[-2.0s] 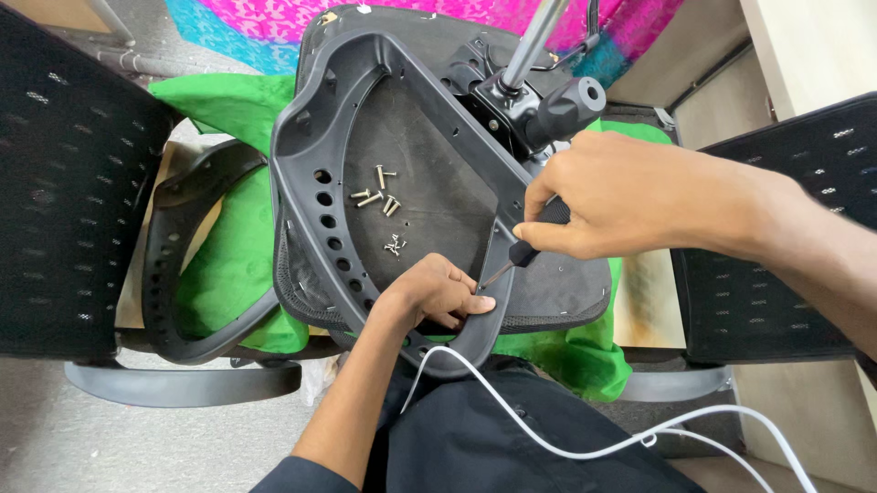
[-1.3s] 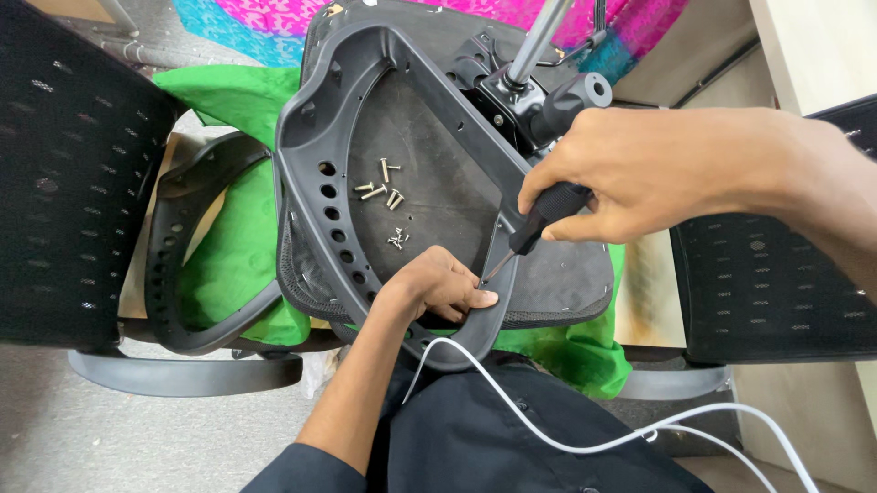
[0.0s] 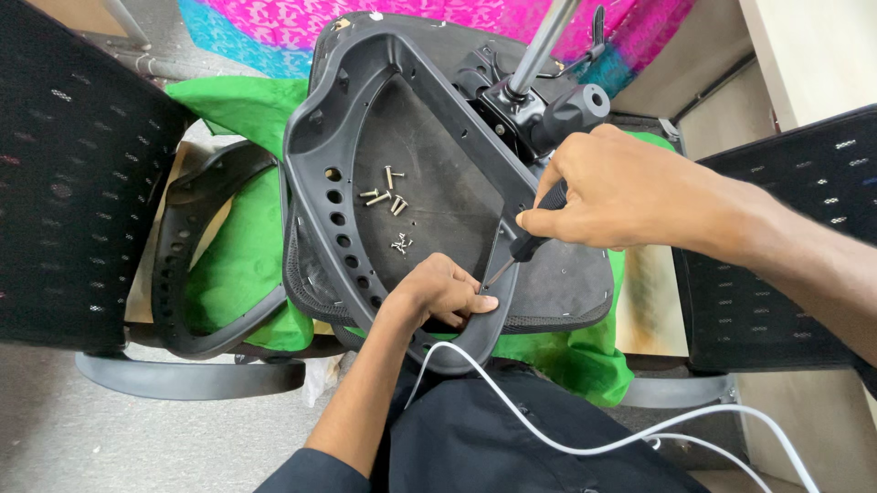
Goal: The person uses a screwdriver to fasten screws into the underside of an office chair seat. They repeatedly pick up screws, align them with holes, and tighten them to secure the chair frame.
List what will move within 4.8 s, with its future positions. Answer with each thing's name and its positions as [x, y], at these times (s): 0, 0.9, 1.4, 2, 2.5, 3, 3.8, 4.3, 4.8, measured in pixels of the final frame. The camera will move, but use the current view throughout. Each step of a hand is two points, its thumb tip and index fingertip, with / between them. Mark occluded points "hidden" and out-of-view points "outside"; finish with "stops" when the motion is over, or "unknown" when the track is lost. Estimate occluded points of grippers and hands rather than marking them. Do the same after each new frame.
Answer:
black-handled screwdriver: [529, 241] [558, 215] [547, 237] [546, 207] [575, 203] [575, 195] [570, 200] [569, 201] [561, 204]
small metal screw: hidden hidden hidden [434, 242] [457, 230] [456, 219] [451, 210] [457, 215] [455, 205]
left hand: [492, 306]/[478, 304] [418, 249]/[420, 247] [405, 248]/[403, 256] [432, 240]/[430, 238] [462, 233]/[453, 217] [449, 217]/[460, 209] [443, 206]/[456, 201] [450, 214]/[459, 205] [453, 215]/[456, 194]
right hand: [521, 224]/[549, 211] [575, 203]/[585, 207] [559, 251]/[566, 223] [575, 205]/[585, 180] [633, 180]/[618, 174] [638, 173]/[621, 168] [626, 191]/[631, 168] [628, 182]/[616, 183] [616, 187]/[611, 193]

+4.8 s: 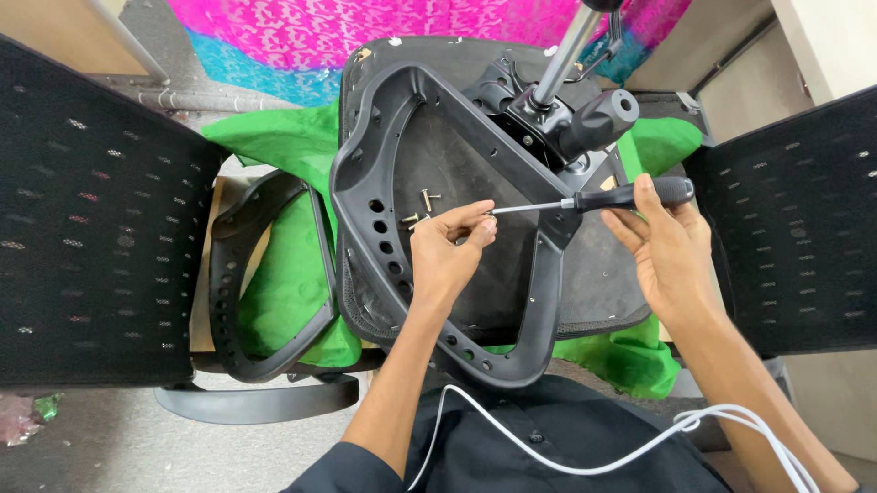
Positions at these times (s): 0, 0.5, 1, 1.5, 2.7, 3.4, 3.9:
black-handled screwdriver: [593, 201] [611, 200] [608, 202] [606, 204] [615, 199] [616, 200] [631, 186]
black plastic loop armrest: [382, 256] [382, 256] [382, 256] [382, 256] [382, 256] [381, 250] [415, 269]
small metal screw: [491, 212] [505, 214] [500, 220] [498, 217] [500, 211] [503, 215] [513, 200]
left hand: [490, 222]/[490, 201] [490, 227]/[492, 209] [491, 226]/[495, 211] [490, 222]/[496, 209] [484, 215]/[472, 192] [363, 168]/[338, 178] [371, 201]/[352, 229]
right hand: [648, 181]/[643, 186] [676, 175]/[658, 181] [670, 180]/[654, 184] [666, 182]/[654, 187] [680, 179]/[668, 185] [678, 181]/[669, 185] [701, 162]/[687, 170]

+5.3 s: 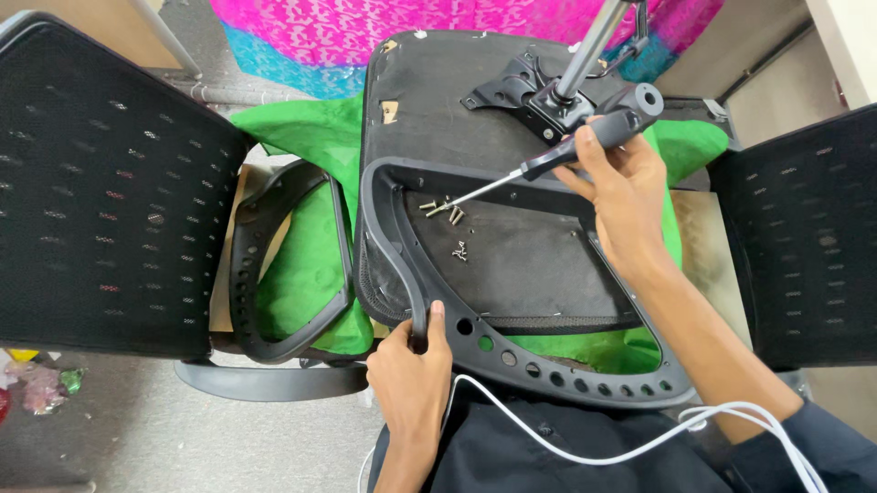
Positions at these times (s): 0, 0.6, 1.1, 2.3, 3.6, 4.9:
black-handled screwdriver: [543, 163] [440, 127] [399, 123] [394, 110] [392, 120] [392, 120]
small metal screw: [430, 214] [399, 195] [386, 190] hidden hidden hidden
left hand: [436, 307]/[428, 330] [389, 218]/[346, 187] [379, 219]/[350, 173] [397, 160]/[387, 149] [396, 166]/[392, 156] [401, 171]/[391, 167]
right hand: [585, 133]/[581, 128] [442, 97]/[462, 75] [382, 107]/[399, 72] [387, 121]/[392, 68] [390, 147]/[379, 110] [379, 153]/[394, 132]

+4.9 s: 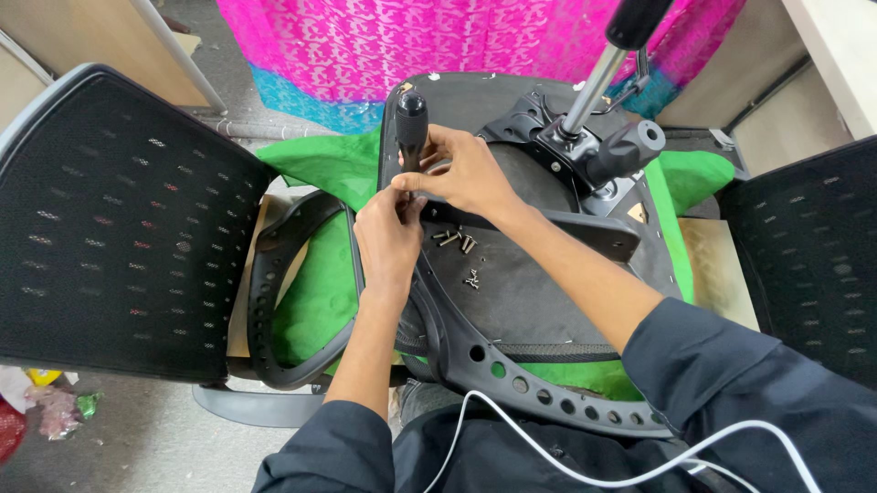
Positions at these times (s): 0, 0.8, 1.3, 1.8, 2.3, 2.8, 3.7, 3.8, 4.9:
right hand: [398, 184]/[412, 164] [402, 182]/[408, 157] [404, 180]/[401, 152] [400, 188]/[419, 163] [401, 193]/[398, 151] [397, 191]/[410, 162] [395, 191]/[408, 170] [393, 193]/[417, 172] [396, 188]/[395, 169]

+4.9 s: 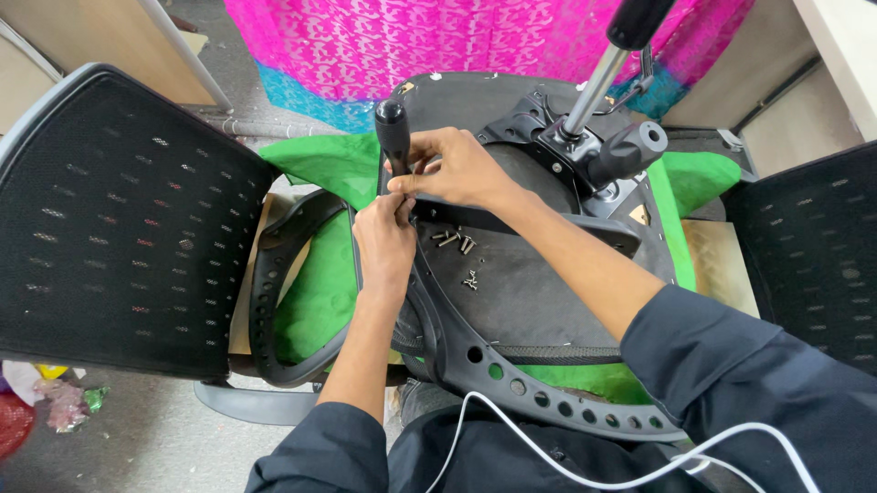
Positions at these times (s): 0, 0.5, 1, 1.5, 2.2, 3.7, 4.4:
right hand: [396, 187]/[395, 168] [385, 189]/[416, 174] [387, 190]/[415, 169] [396, 185]/[402, 167] [386, 186]/[416, 169] [384, 191]/[414, 168] [398, 191]/[394, 169]

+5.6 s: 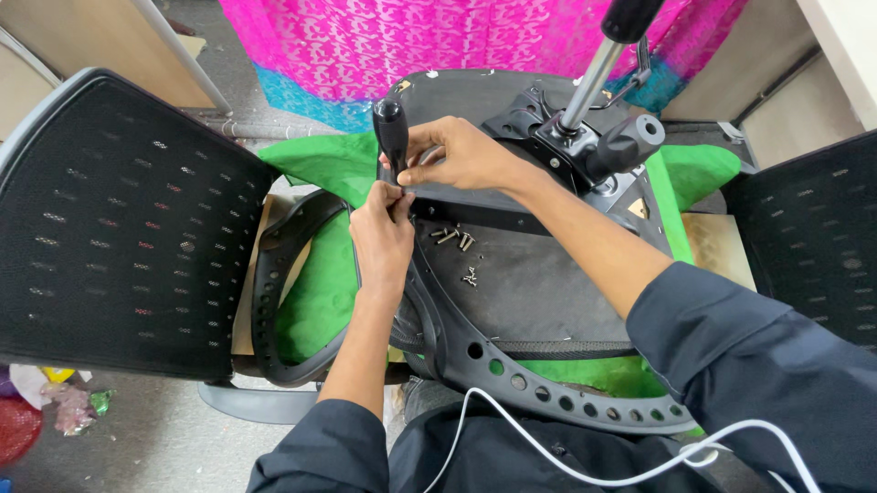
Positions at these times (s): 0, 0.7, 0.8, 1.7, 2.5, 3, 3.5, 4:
right hand: [403, 183]/[396, 169] [390, 180]/[414, 164] [387, 179]/[413, 165] [395, 183]/[391, 160] [389, 186]/[405, 160] [395, 179]/[383, 155] [390, 176]/[405, 152] [392, 173]/[379, 147]

